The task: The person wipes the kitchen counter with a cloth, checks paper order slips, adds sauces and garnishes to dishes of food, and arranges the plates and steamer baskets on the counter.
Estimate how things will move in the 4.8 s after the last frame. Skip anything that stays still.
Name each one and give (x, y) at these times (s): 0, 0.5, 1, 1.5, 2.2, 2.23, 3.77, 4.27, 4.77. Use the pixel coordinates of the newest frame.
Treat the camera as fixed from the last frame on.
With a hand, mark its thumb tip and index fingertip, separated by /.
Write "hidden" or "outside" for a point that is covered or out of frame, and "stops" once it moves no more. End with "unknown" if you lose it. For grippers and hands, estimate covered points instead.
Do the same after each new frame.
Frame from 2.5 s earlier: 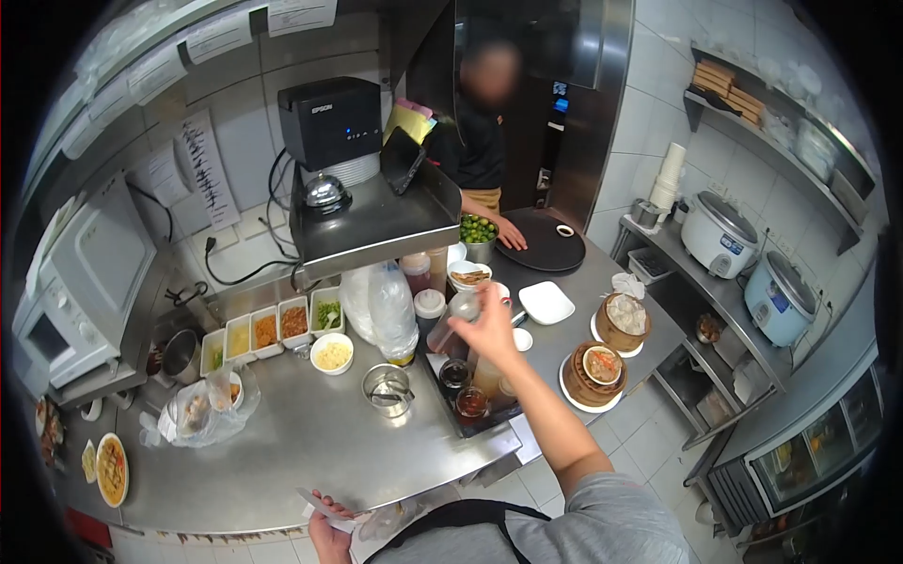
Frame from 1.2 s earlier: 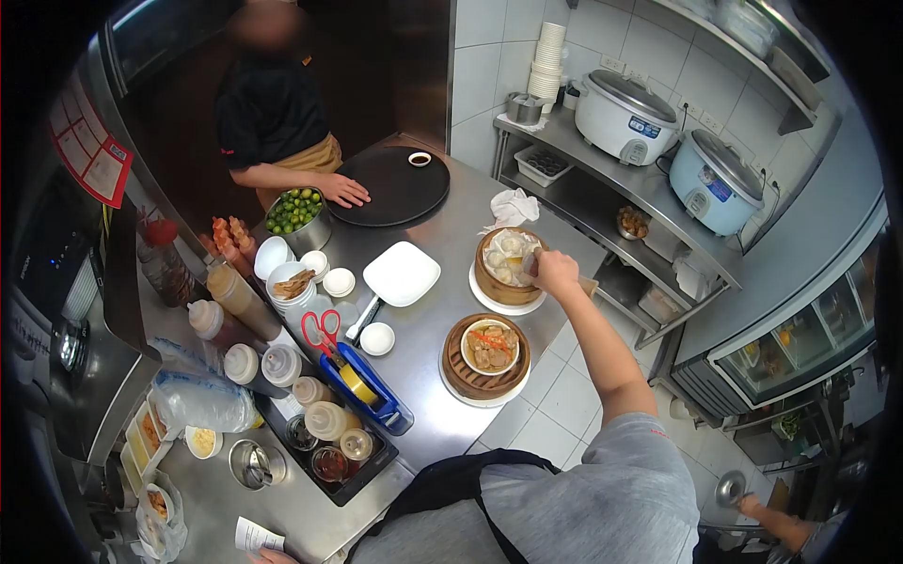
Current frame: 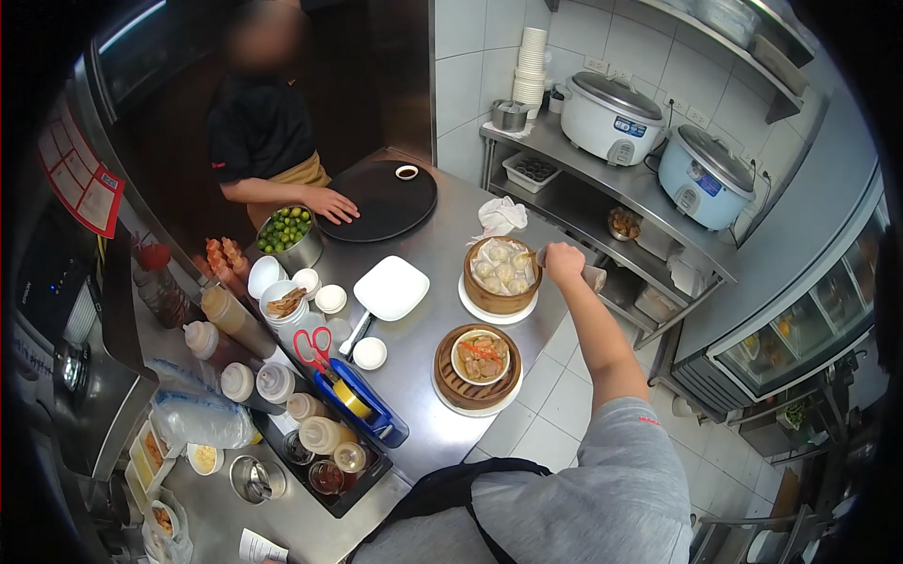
slim clear-capped squeeze bottle of brown sauce: (576, 271) (530, 239) (280, 331) (222, 419) (260, 424) stops
bamboo steamer with bowl of ribs on white plate: (477, 367) (477, 367) (477, 367) (477, 367) (477, 367) (477, 367) (477, 367) (477, 367) (340, 456)
white paper order slip: (262, 548) (262, 545) (262, 552) (261, 554) (260, 547) (262, 547) hidden (253, 505) (253, 505)
right hand: (552, 256)/(551, 255) (512, 243)/(516, 223) (273, 342)/(273, 271) (233, 459)/(210, 426) (272, 431)/(246, 392) (285, 424)/(258, 386) unknown

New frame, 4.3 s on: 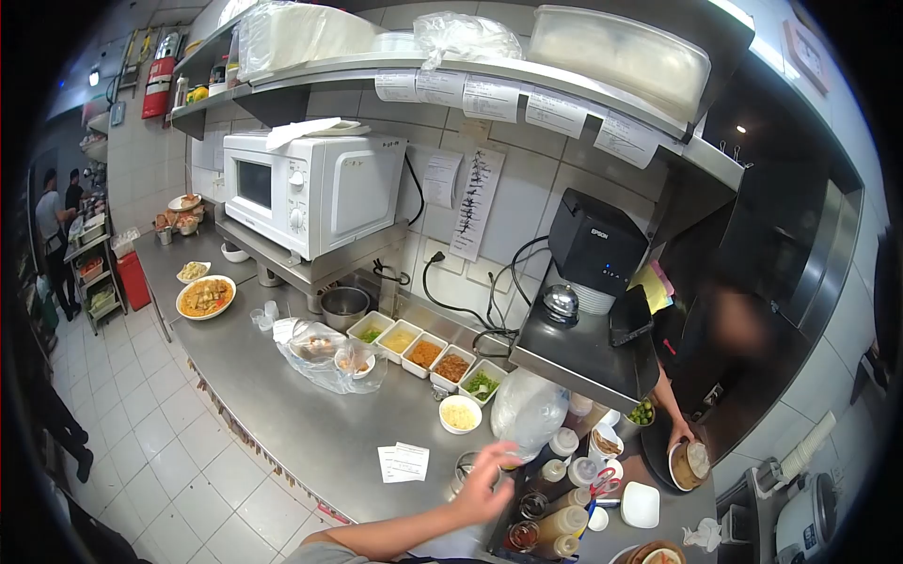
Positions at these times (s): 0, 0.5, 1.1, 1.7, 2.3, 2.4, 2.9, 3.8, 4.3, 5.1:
bamboo steamer with bowl of ribs on white plate: (652, 556) (533, 536) (407, 488) (386, 464) (397, 472) (404, 478) (420, 493) (409, 477) (390, 462) (401, 461)
small metal spoon: hidden hidden hidden hidden (538, 542) (533, 534) (489, 491) (532, 525) (531, 540) (548, 513)

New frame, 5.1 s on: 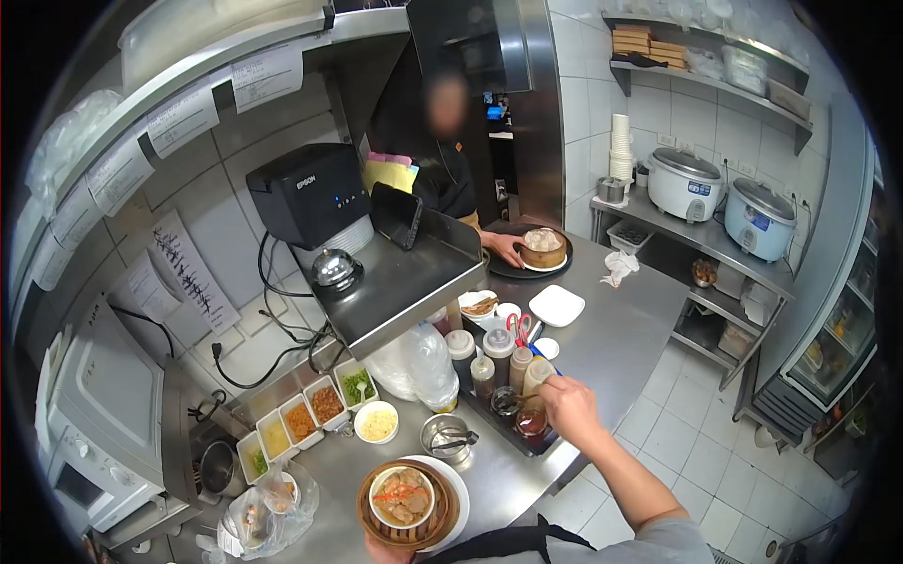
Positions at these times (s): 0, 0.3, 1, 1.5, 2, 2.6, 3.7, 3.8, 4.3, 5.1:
small metal spoon: (526, 398) (501, 399) (522, 406) (526, 406) (526, 406) (527, 409) (414, 484) (411, 484) (418, 475) hidden
left hand: (370, 517)/(384, 502) (377, 519)/(382, 505) (369, 518)/(386, 500) (360, 519)/(375, 501) (364, 516)/(381, 497) (366, 516)/(383, 496) (369, 513)/(385, 493) (370, 513)/(385, 494) (369, 512)/(388, 493) (356, 536)/(371, 517)
right hand: (545, 402)/(543, 401) (514, 404)/(510, 402) (539, 396)/(538, 396) (547, 399)/(544, 397) (550, 402)/(547, 399) (548, 401)/(546, 398) (452, 476)/(445, 472) (450, 476)/(443, 473) (459, 469)/(453, 465) (473, 388)/(487, 366)

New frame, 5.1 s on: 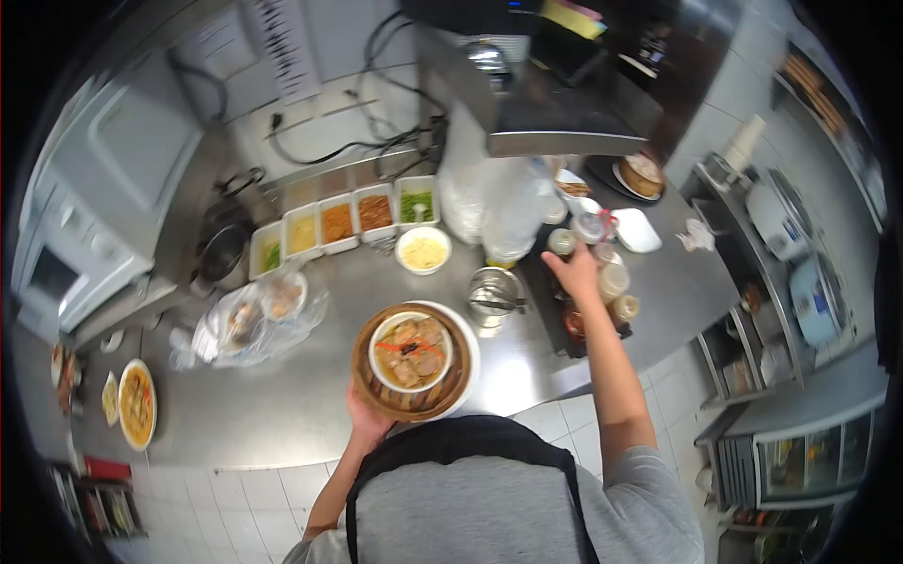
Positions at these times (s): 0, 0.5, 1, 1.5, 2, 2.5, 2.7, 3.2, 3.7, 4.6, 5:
slim clear-capped squeeze bottle of brown sauce: (562, 247) (560, 241) (502, 286) (570, 233) (558, 248) stops
large white-capped squeeze bottle of dark sauce: (553, 214) (553, 214) (553, 214) (553, 214) (553, 214) (554, 214) (549, 205) (668, 191) (567, 381) (486, 332) (516, 289)
bamboo steamer with bowl of ribs on white plate: (412, 360) (403, 360) (430, 354) (429, 353) (432, 353) (437, 360) (439, 362) (422, 352) (394, 344) (413, 349) (424, 353)
left hand: (357, 370)/(380, 352) (348, 369)/(372, 351) (369, 354)/(394, 337) (376, 357)/(400, 342) (385, 359)/(408, 345) (424, 378)/(413, 364) (423, 380)/(415, 365) (440, 381)/(409, 362) (345, 357)/(370, 337) (350, 354)/(380, 335) (364, 362)/(390, 341)
right hand: (548, 258)/(569, 245) (545, 246)/(563, 223) (488, 309)/(463, 290) (556, 242)/(575, 211) (593, 224)/(595, 209) (547, 228)/(530, 201) (550, 224)/(533, 197) (683, 197)/(688, 155) (554, 396)/(573, 354) (502, 351)/(477, 303) (517, 327)/(519, 257)

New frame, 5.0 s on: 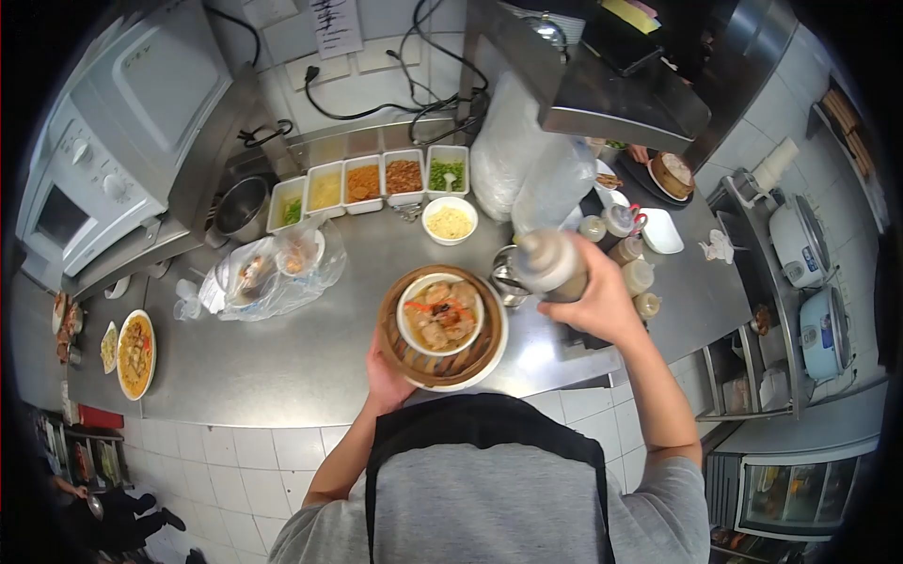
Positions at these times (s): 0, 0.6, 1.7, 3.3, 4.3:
large white-capped squeeze bottle of dark sauce: (553, 268) (683, 174) hidden hidden hidden
bamboo steamer with bowl of ribs on white plate: (440, 324) (346, 376) (337, 364) (346, 362) (346, 361)
white wiping cloth: (717, 247) (717, 247) (717, 247) hidden (339, 361)
left hand: (379, 327)/(408, 308) (316, 410)/(324, 384) (305, 410)/(310, 392) (292, 386)/(287, 377) (318, 402)/(297, 378)
right hand: (546, 308)/(558, 236) (648, 178)/(667, 157) (681, 186)/(676, 178) (729, 305)/(718, 298) (361, 374)/(354, 369)

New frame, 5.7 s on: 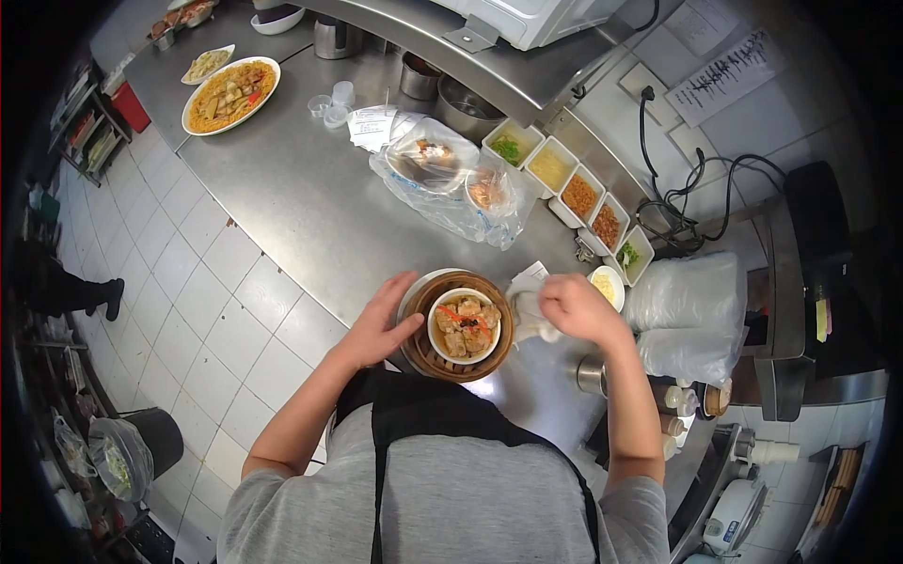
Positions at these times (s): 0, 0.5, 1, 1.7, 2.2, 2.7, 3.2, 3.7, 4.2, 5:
white wiping cloth: (533, 313) (540, 381) stops
white paper order slip: (533, 275) (533, 275) (562, 265) (490, 224) (480, 243) (347, 196) stops
white paper order slip: (524, 345) (524, 345) (524, 345) (553, 286) (454, 217) (318, 191) stops
white oval plate of noodles: (230, 96) (230, 96) (230, 96) (230, 96) (230, 96) (230, 96) (229, 94) (229, 97) (241, 119) (260, 150)
left hand: (416, 316)/(415, 276) (401, 293)/(399, 256) (511, 276)/(520, 228) (476, 226)/(490, 204) (453, 242)/(458, 199) (291, 172)/(271, 145) (228, 122)/(241, 125) (227, 123)/(224, 120) (243, 151)/(248, 137) (240, 214)/(250, 188)
right hand: (545, 311)/(549, 314) (557, 334)/(557, 327) (578, 302)/(569, 294) (566, 283)/(555, 268) (545, 235)/(541, 196) (576, 329)/(577, 312) (533, 366)/(532, 359) (537, 359)/(536, 358) (590, 298)/(587, 287) (628, 258)/(624, 259)

